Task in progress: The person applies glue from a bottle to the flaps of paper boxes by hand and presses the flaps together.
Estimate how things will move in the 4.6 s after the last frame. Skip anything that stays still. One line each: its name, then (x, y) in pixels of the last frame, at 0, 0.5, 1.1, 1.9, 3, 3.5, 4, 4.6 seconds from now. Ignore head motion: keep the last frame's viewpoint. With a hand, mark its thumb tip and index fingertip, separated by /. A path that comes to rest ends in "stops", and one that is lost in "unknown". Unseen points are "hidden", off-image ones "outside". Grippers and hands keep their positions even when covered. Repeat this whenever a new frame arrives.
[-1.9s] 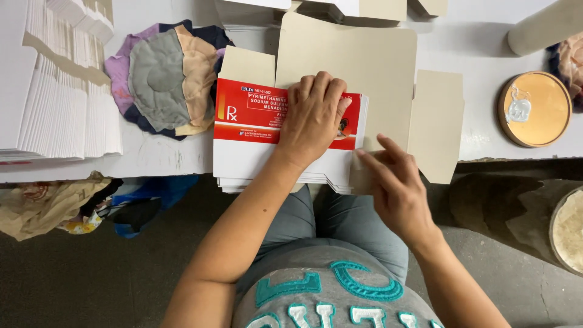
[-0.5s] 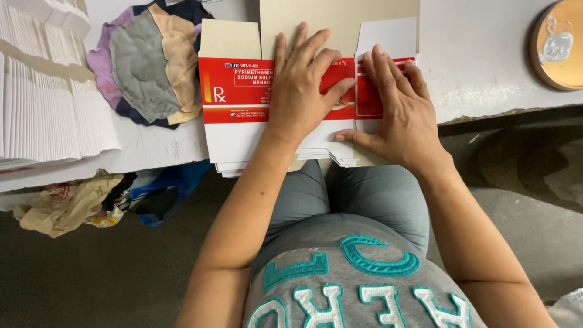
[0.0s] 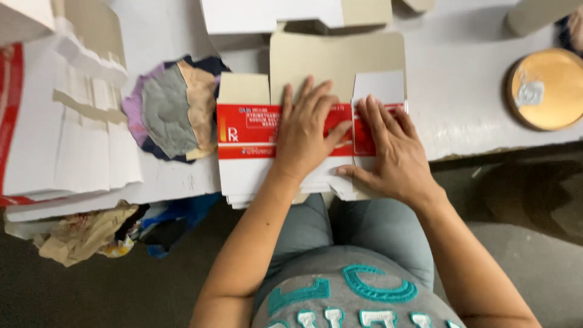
red and white flat carton: (301, 12) (301, 12) (301, 12) (301, 12) (316, 120) (322, 117) (324, 116) (330, 124)
left hand: (352, 123)/(337, 99) (353, 126)/(351, 110) (279, 124)/(254, 90) (286, 134)/(261, 92) (280, 124)/(257, 89) (282, 125)/(256, 88) (279, 121)/(252, 87) (344, 115)/(334, 105)
right hand: (338, 174)/(373, 98) (362, 140)/(377, 93) (358, 142)/(373, 97) (336, 170)/(365, 90) (350, 154)/(364, 100) (347, 167)/(364, 97) (342, 177)/(367, 97) (490, 113)/(545, 78)

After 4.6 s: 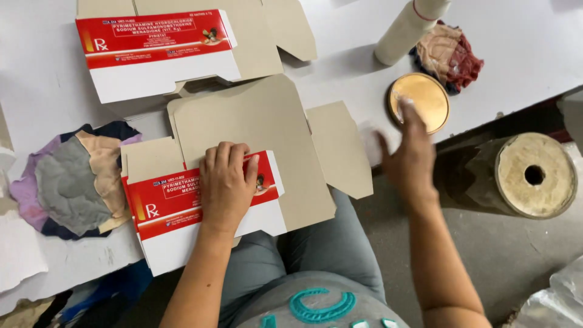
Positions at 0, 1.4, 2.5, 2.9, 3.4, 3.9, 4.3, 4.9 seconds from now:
red and white flat carton: (241, 171) (232, 165) (232, 168) (230, 166) (227, 168) stops
right hand: (377, 132)/(405, 100) (285, 167)/(261, 148) (303, 211)/(278, 195) (295, 195)/(295, 163) (280, 213)/(295, 161) (339, 182)/(349, 137) (279, 176)/(270, 145) (260, 210)/(270, 138)

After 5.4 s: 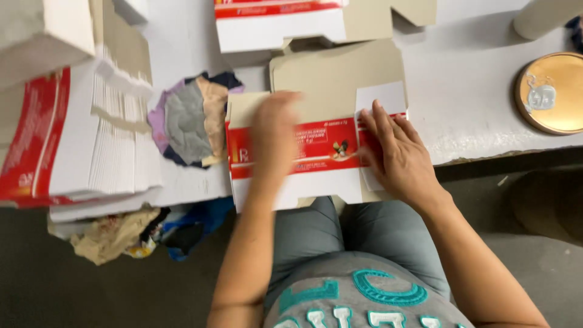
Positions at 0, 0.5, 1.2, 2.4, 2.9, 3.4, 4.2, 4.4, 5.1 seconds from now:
grey, peach and purple cloth pad: (193, 119) (222, 99) (310, 164) (191, 125) stops
red and white flat carton: (319, 132) (324, 135) (318, 134) (318, 138) (317, 139) (319, 138) (324, 138) (337, 143) (357, 144)
left hand: (298, 119)/(301, 98) (221, 114)/(205, 105) (346, 164)/(352, 135) (347, 157)/(351, 126) (306, 135)/(301, 138) (295, 142)/(267, 114) (290, 142)/(265, 110) (307, 148)/(297, 120) (415, 172)/(402, 156)
right hand: (361, 152)/(372, 107) (372, 147)/(377, 106) (374, 150)/(376, 109) (370, 151)/(371, 112) (345, 176)/(370, 115) (343, 189)/(374, 111) (351, 185)/(386, 117) (362, 180)/(397, 119) (370, 141)/(404, 87)

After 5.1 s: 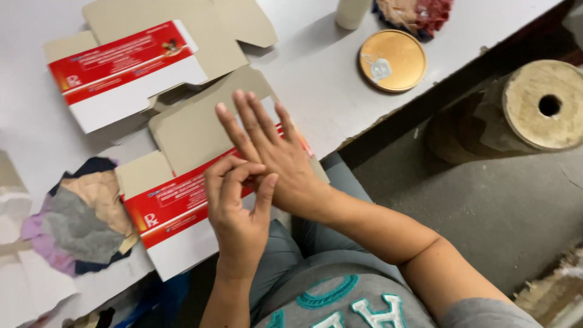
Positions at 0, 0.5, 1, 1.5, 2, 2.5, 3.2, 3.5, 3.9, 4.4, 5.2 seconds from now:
red and white flat carton: (214, 175) (190, 178) (178, 187) (179, 184) (217, 171) (230, 166) (201, 167) (228, 186) (233, 157) (204, 180) (202, 174)
stack of folded red and white cartons: hidden hidden hidden hidden (217, 174) (230, 168) (199, 160) (222, 168) (231, 153) (204, 181) (203, 176)
left hand: (272, 178)/(257, 168) (254, 183)/(243, 179) (247, 189)/(226, 182) (244, 194)/(221, 180) (161, 210)/(124, 192) (170, 204)/(130, 184) (95, 255)/(69, 229) (157, 242)/(112, 229) (167, 227)/(153, 221) (168, 202)/(125, 185) (177, 199)/(159, 182)
right hand: (231, 165)/(225, 109) (224, 164)/(208, 111) (210, 167)/(197, 117) (216, 169)/(201, 119) (293, 141)/(315, 93) (299, 147)/(314, 98) (290, 145)/(299, 78) (291, 165)/(289, 81) (299, 154)/(316, 96) (260, 154)/(269, 97) (245, 185)/(236, 118)

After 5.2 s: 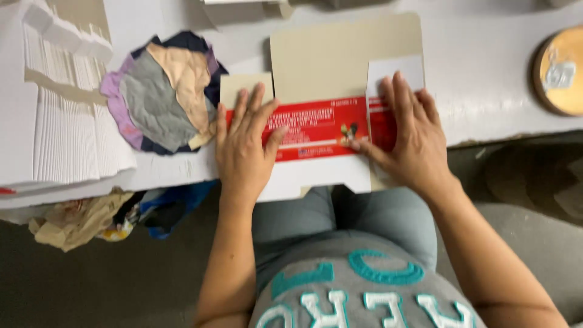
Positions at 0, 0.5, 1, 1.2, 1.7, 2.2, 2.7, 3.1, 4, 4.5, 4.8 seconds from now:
red and white flat carton: hidden outside (339, 115) (331, 115) (328, 115) (315, 123) (315, 119) (327, 117) stops
left hand: (287, 128)/(273, 101) (278, 126)/(267, 99) (272, 128)/(255, 91) (295, 132)/(272, 93) (298, 139)/(282, 101) (349, 113)/(348, 90) (355, 110)/(345, 93) (358, 107)/(348, 89) (359, 110)/(353, 96) (358, 113)/(351, 98) (355, 109)/(347, 98)
right hand: (353, 145)/(400, 72) (347, 6)/outside (376, 195)/(358, 155) (368, 152)/(382, 97) (357, 168)/(390, 89) (359, 167)/(390, 97) (510, 104)/(547, 73) (525, 97)/(562, 73) (381, 127)/(366, 102) (380, 127)/(365, 101) (382, 155)/(362, 133)

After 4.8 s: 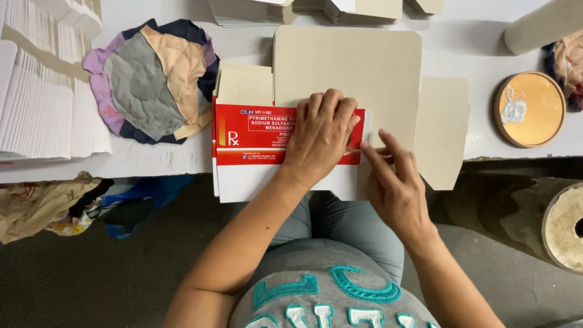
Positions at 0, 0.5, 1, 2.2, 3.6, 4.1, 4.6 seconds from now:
red and white flat carton: (326, 118) (327, 119) (327, 118) (324, 116) (321, 124) (348, 196) (348, 196)
red and white flat carton: (332, 6) (332, 6) (332, 6) hidden (358, 7) (350, 112) (343, 111)
left hand: (358, 118)/(351, 106) (359, 116)/(351, 104) (356, 114)/(350, 101) (364, 122)/(352, 100) (366, 155)/(354, 92) (216, 80)/(208, 46) (272, 110)/(265, 78)
right hand: (379, 166)/(364, 143) (379, 184)/(364, 160) (418, 176)/(419, 153) (347, 165)/(388, 99) (390, 76)/(388, 32) (369, 156)/(403, 109) (356, 164)/(401, 108)

